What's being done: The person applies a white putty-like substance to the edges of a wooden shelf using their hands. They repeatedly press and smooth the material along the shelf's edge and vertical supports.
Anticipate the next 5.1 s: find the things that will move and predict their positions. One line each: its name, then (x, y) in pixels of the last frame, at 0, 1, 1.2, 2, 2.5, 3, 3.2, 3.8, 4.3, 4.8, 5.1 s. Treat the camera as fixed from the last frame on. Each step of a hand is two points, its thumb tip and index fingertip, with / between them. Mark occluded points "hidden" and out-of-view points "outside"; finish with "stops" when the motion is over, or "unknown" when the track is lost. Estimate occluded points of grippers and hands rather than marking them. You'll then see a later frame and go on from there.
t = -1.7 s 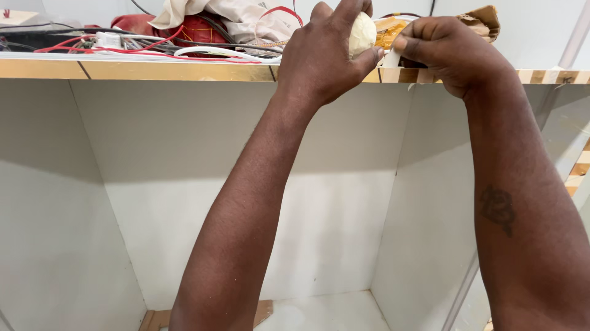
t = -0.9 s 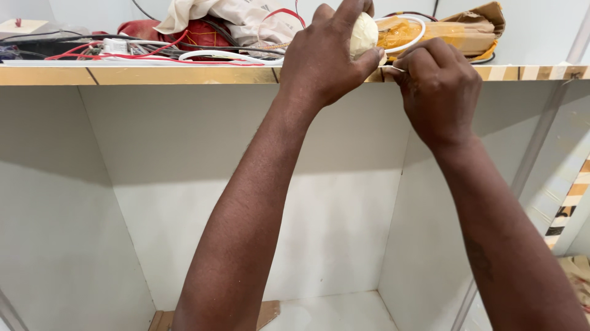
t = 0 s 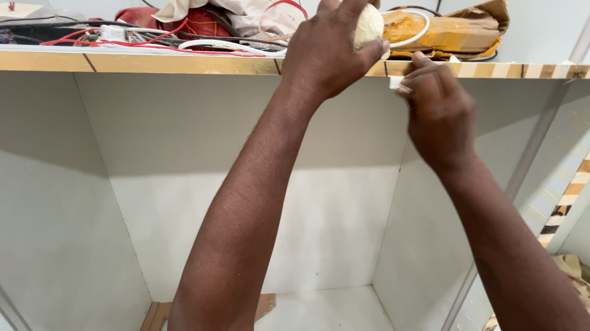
cream masking tape ball: (368, 28) (367, 26) (368, 26) (367, 25) (387, 31) (401, 28) (402, 24) (411, 44) (410, 47) (407, 45) (406, 43)
masking tape strip: (399, 85) (400, 30) (396, 27) (388, 52) hidden hidden hidden hidden hidden hidden hidden
masking tape strip: (438, 68) (438, 68) (438, 68) (438, 68) (438, 68) (438, 68) (438, 68) (438, 68) (438, 68) (437, 65) (438, 51)
left hand: (381, 45)/outside (405, 54)/outside (385, 52)/outside (385, 43)/outside (407, 28)/(393, 8) (440, 32)/(397, 4) (434, 38)/(386, 24) (431, 72)/(408, 13) (434, 73)/(408, 12) (436, 70)/(402, 19) (434, 65)/(400, 19)
right hand: (399, 85)/(412, 91) (401, 26)/(405, 41) (414, 17)/(401, 34) (452, 32)/(437, 30) (440, 46)/(433, 53) (443, 47)/(428, 57) (449, 36)/(435, 50) (460, 59)/(437, 61) (460, 56)/(438, 57) (439, 46)/(441, 45) (452, 33)/(449, 38)

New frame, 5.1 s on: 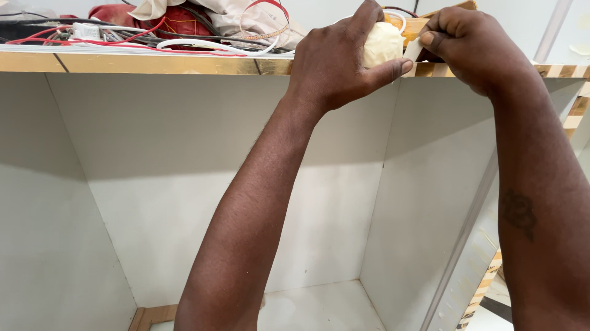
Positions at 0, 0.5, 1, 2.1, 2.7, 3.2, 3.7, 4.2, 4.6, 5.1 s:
masking tape strip: (412, 52) (414, 58) (419, 63) (379, 143) (439, 41) (419, 35) hidden hidden hidden hidden
left hand: (409, 65)/(376, 21) (410, 67)/(377, 12) (405, 69)/(373, 18) (409, 56)/outside (401, 45)/(382, 22) (404, 73)/(390, 17) (373, 82)/(396, 17) (388, 46)/(371, 35) (376, 37)/(371, 51) (386, 79)/(362, 35)
right hand: (425, 35)/(423, 39) (410, 59)/(415, 56) (418, 61)/(423, 66) (371, 141)/(372, 135) (408, 45)/(432, 41) (425, 28)/(411, 38) (408, 29)/(418, 14) (394, 82)/(417, 52) (362, 83)/(403, 47) (485, 52)/(478, 50)

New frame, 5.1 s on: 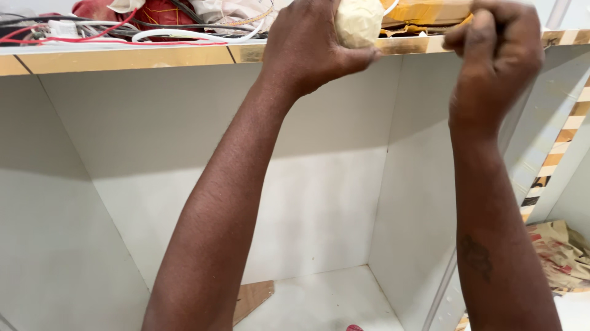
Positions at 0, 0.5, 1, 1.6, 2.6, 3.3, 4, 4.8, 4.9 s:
cream masking tape ball: (359, 22) (410, 40) (409, 32) (407, 34) (411, 35) (411, 36) (406, 33) (406, 43) (407, 43)
masking tape strip: (435, 43) (435, 43) (435, 43) (435, 43) (435, 43) (435, 43) (435, 43) (439, 16) (443, 8)
left hand: (372, 56)/(344, 8) (424, 72)/(396, 14) (433, 66)/(397, 18) (431, 66)/(397, 16) (437, 68)/(397, 14) (432, 66)/(393, 17) (430, 64)/(391, 18) (411, 90)/(408, 19) (408, 91)/(406, 17)
right hand: (480, 19)/(471, 17) (436, 58)/(449, 29) (445, 45)/(447, 33) (440, 47)/(449, 47) (438, 56)/(429, 64) (443, 69)/(437, 68) (438, 46)/(448, 46) outside/(468, 8) outside/(468, 12)

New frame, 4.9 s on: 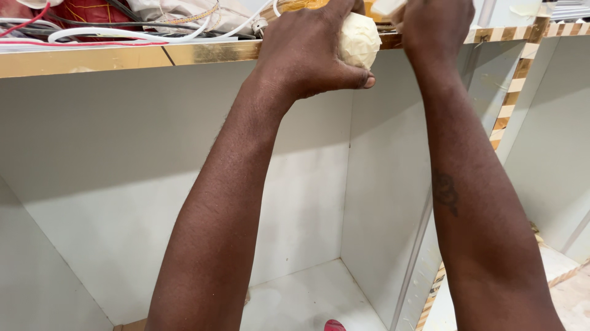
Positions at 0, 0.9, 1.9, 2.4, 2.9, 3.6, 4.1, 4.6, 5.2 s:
cream masking tape ball: (359, 40) (358, 37) (347, 33) hidden hidden (336, 26) (335, 26) (339, 24) (338, 23)
left hand: (365, 86)/(355, 14) (368, 84)/outside (376, 57)/(343, 11) unknown
right hand: outside/(410, 9) (389, 12)/(395, 24) (446, 54)/(445, 20) (395, 59)/(423, 30) (402, 58)/(419, 25) (399, 51)/(419, 38) (403, 57)/(424, 40) (399, 47)/(419, 44) (391, 54)/(410, 53)

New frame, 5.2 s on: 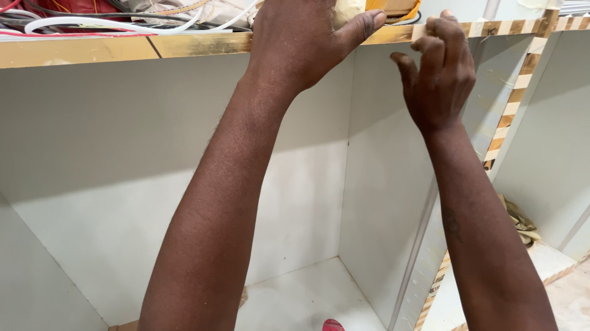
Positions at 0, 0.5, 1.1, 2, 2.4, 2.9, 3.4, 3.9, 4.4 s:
cream masking tape ball: (348, 12) (348, 13) (346, 15) (344, 19) (341, 22) (338, 22) (342, 21) (340, 25) hidden
masking tape strip: (419, 32) (419, 32) (419, 32) (419, 32) (419, 34) (422, 31) (429, 24) (421, 33) (423, 31)
left hand: (379, 22)/(343, 7) (378, 24)/(338, 17) (380, 22)/(340, 13) (379, 25)/(340, 15) (379, 26)/(343, 17) (376, 27)/(344, 12) (376, 29)/(336, 22) (379, 27)/(348, 18) (375, 23)/(341, 28)
right hand: (403, 48)/(424, 47) (422, 38)/(424, 48) (417, 45)/(428, 42) (433, 52)/(435, 46) (408, 45)/(424, 47) (440, 28)/(440, 34) (430, 53)/(443, 27) (436, 52)/(432, 39) (435, 54)/(435, 39)

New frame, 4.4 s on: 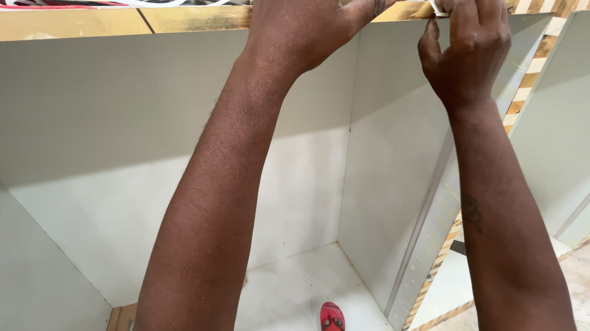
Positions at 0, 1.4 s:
left hand: outside/(349, 5) (390, 5)/outside

